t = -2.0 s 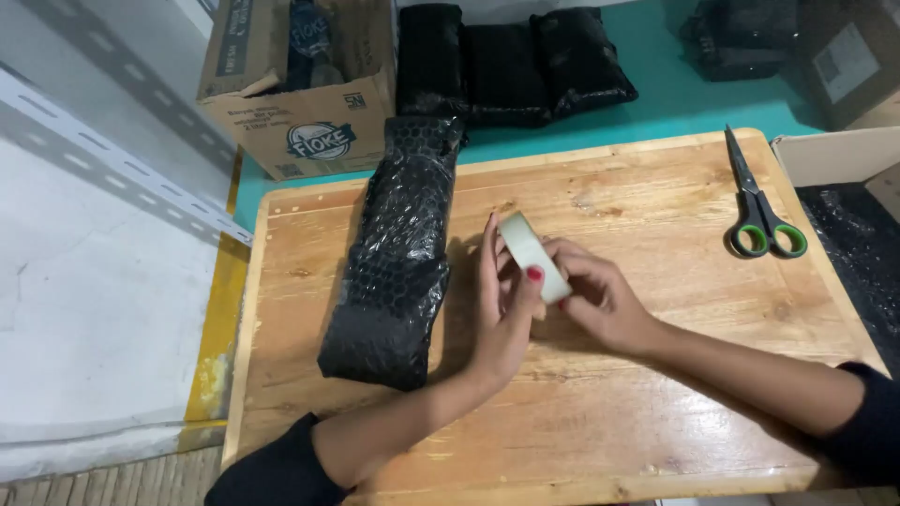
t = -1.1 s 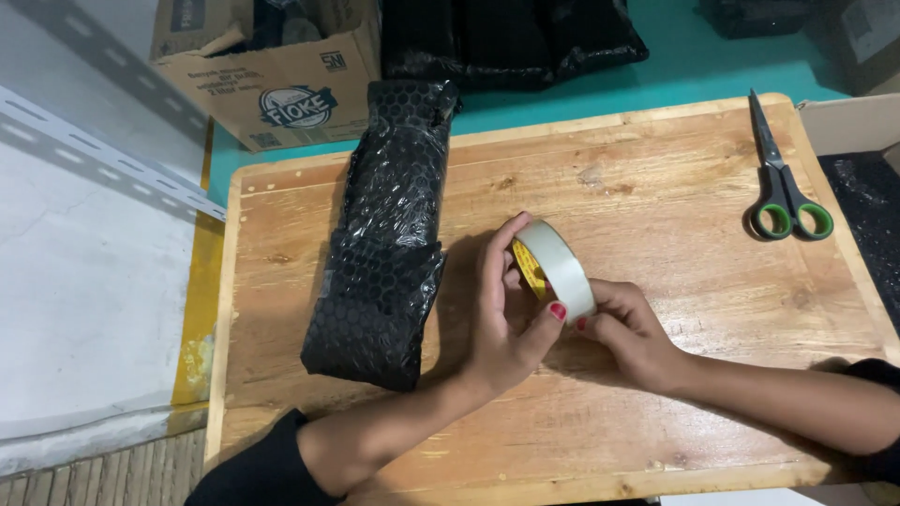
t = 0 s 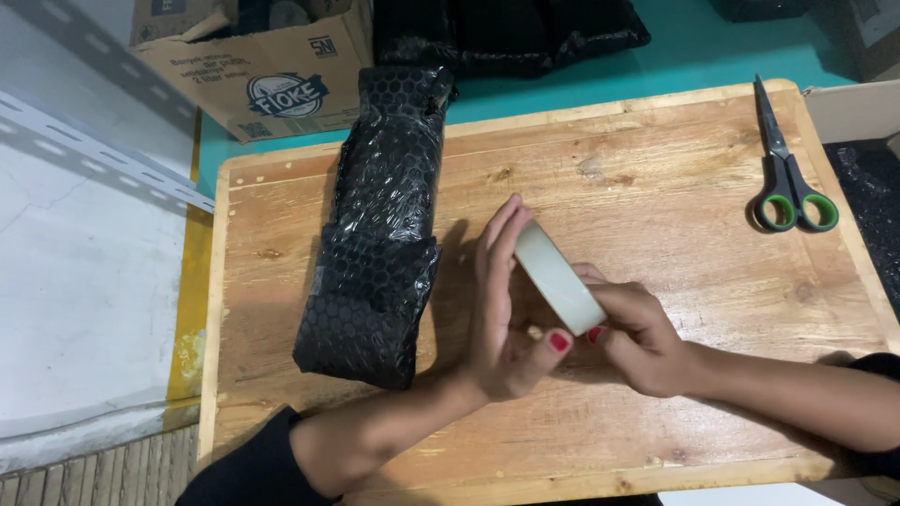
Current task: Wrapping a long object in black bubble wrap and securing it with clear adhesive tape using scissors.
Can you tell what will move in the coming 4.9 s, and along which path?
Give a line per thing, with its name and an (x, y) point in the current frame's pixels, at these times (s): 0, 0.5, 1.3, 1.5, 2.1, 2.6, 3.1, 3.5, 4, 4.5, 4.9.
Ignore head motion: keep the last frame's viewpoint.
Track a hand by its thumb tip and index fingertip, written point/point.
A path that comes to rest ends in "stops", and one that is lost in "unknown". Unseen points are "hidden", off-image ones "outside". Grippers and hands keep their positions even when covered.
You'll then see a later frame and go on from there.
roll of clear tape: (557, 278) (561, 270) (551, 267) (551, 252) (561, 189) (532, 179) (552, 225) (555, 221) (559, 223) (562, 224) (573, 242)
left hand: (578, 334)/(535, 219) (579, 330)/(522, 210) (533, 269)/(522, 218) (536, 253)/(524, 219) (525, 222)/(568, 176) (458, 216)/(549, 178) (542, 252)/(557, 227) (543, 250)/(553, 222) (547, 243)/(562, 221) (549, 250)/(564, 219) (549, 240)/(568, 232)
right hand: (587, 328)/(549, 325) (591, 328)/(551, 314) (576, 319)/(544, 306) (588, 299)/(556, 290) (567, 178)/(557, 208) (571, 199)/(522, 181) (559, 240)/(547, 224) (557, 236)/(551, 223) (565, 242)/(566, 199) (571, 241)/(571, 196) (591, 241)/(590, 189)

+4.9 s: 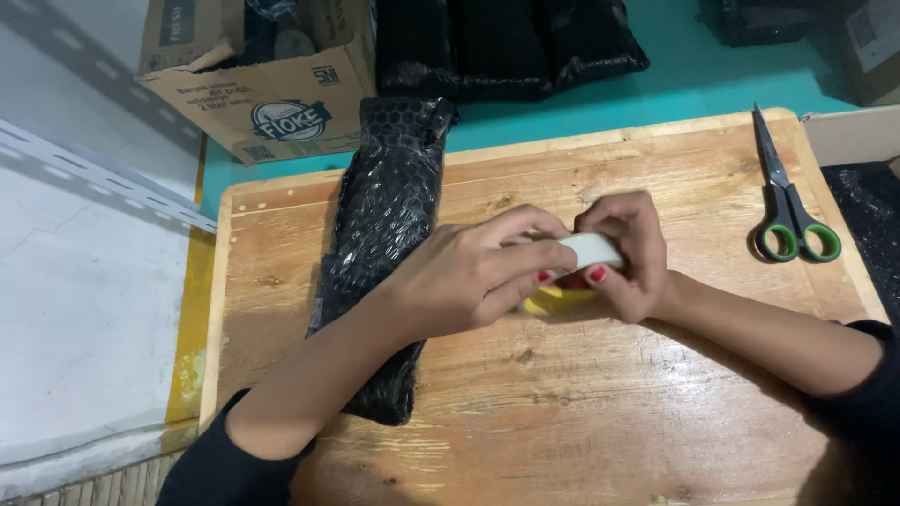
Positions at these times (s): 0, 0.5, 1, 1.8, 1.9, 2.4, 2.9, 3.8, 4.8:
roll of clear tape: (574, 274) (565, 317) (571, 320) (526, 244) (529, 242) (533, 262) (533, 301) (555, 359) (531, 363)
black and green scissors: (780, 191) (780, 191) (780, 191) (780, 191) (780, 191) (780, 191) (780, 191) (780, 205) (649, 293)
left hand: (549, 275)/(568, 267) (542, 290)/(562, 292) (547, 289)/(550, 291) (512, 220)/(524, 208) (504, 213)/(524, 195) (489, 201)/(499, 205) (470, 219)/(492, 221) (522, 247)/(553, 249) (475, 251)/(623, 240)
right hand: (593, 271)/(591, 218) (578, 289)/(547, 235) (580, 278)/(542, 231) (523, 306)/(533, 292) (541, 298)/(553, 289) (539, 250)/(551, 268) (521, 273)/(533, 278) (786, 236)/(822, 211) (714, 362)/(678, 281)

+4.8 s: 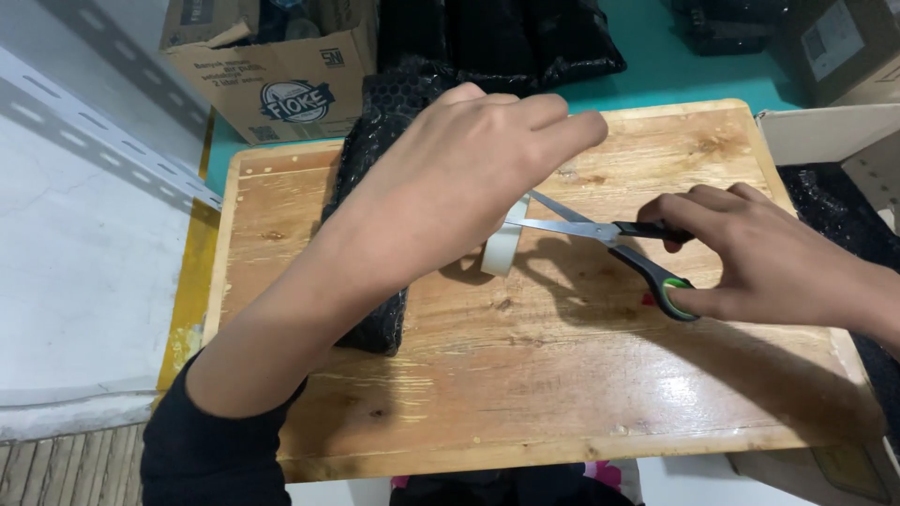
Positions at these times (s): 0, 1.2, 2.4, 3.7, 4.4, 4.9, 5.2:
roll of clear tape: (503, 236) (496, 226) (496, 301) (506, 288) stops
black and green scissors: (613, 233) (682, 221) (671, 241) stops
cut strip of clear tape: hidden (501, 168) hidden outside outside outside outside
left hand: (462, 162)/(579, 144) (503, 112)/(600, 0) unknown
right hand: (670, 296)/(640, 228) (704, 294)/(725, 197) (495, 323)/(471, 296) outside outside outside outside

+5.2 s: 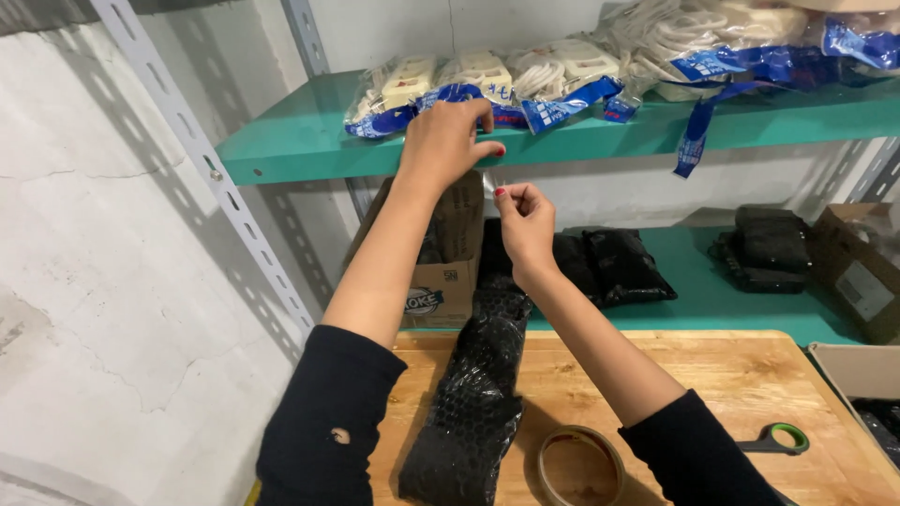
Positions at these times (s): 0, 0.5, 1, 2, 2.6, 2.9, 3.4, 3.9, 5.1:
roll of clear tape: (579, 467) (579, 467) (579, 467) (594, 424) (641, 413) (650, 431) (636, 425) (643, 426) (596, 346)
cut strip of clear tape: (491, 176) (495, 172) (498, 182) hidden (504, 194) (504, 194) hidden hidden hidden
left hand: (498, 152)/(486, 137) (508, 147)/(487, 134) (508, 169)/(485, 138) (616, 408)/(611, 370) (650, 451)/(633, 347) (634, 444)/(639, 369) (648, 447)/(633, 372) (659, 460)/(641, 367) (601, 345)/(595, 302)
right hand: (501, 190)/(494, 197) (505, 190)/(500, 197) (505, 191)/(502, 196) (622, 462)/(615, 450) (654, 476)/(653, 458) (669, 486)/(669, 484) (649, 473)/(646, 480) (658, 479)/(643, 474) (613, 383)/(595, 371)

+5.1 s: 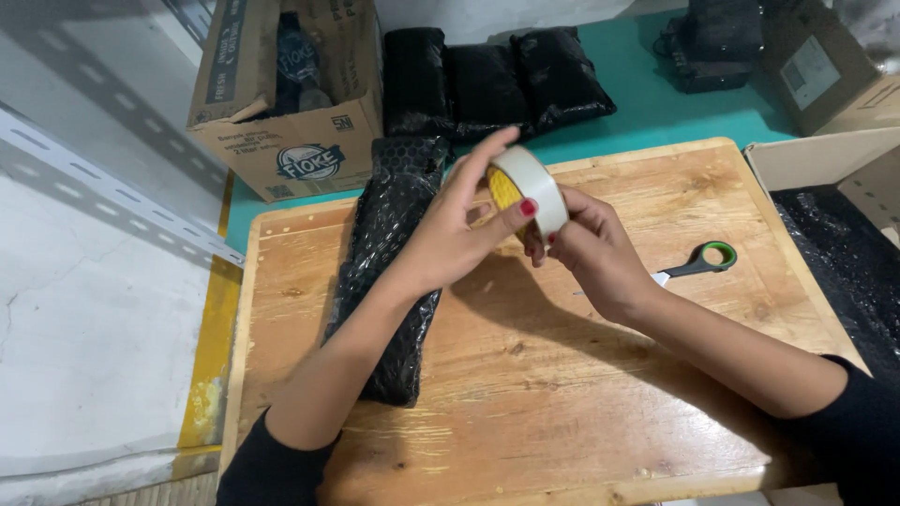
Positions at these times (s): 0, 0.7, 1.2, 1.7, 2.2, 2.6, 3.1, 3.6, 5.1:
roll of clear tape: (526, 193) (540, 184) (548, 191) (532, 195) (539, 211) (541, 216) (537, 210) stops
left hand: (529, 197)/(522, 135) (553, 230)/(522, 119) (548, 244)/(546, 143) (528, 208)/(520, 136) (518, 188)/(524, 151) (515, 183)/(530, 170) (504, 171)/(524, 176) (509, 175)/(526, 177) (534, 193)/(522, 153)
right hand: (546, 237)/(525, 225) (556, 238)/(536, 225) (548, 246)/(530, 241) (548, 250)/(518, 254) (548, 269)/(521, 255) (559, 275)/(520, 245) (545, 261)/(522, 253) (555, 232)/(546, 264) (564, 247)/(554, 245)

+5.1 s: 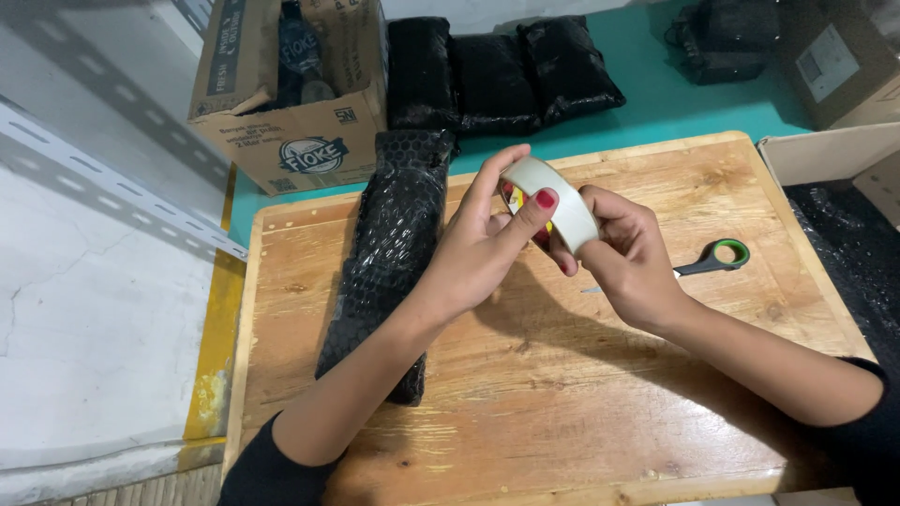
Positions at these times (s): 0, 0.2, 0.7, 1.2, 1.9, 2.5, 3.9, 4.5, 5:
roll of clear tape: (548, 207) (550, 210) (565, 233) (567, 232) (530, 224) (523, 241) (570, 278) (535, 289) (539, 327)
left hand: (546, 192)/(533, 150) (523, 178)/(517, 172) (539, 189)/(529, 216) (542, 185)/(537, 217) (510, 171)/(487, 217) (518, 177)/(483, 229) (618, 323)/(609, 205) (595, 310)/(568, 190) (576, 380)/(622, 262)
right hand: (575, 248)/(564, 246) (570, 249)/(592, 211) (584, 237)/(606, 229) (587, 234)/(615, 247) (594, 224)/(582, 219) (592, 223)/(589, 229) (609, 270)/(606, 259) (676, 259)/(666, 263) (649, 253)/(638, 254)

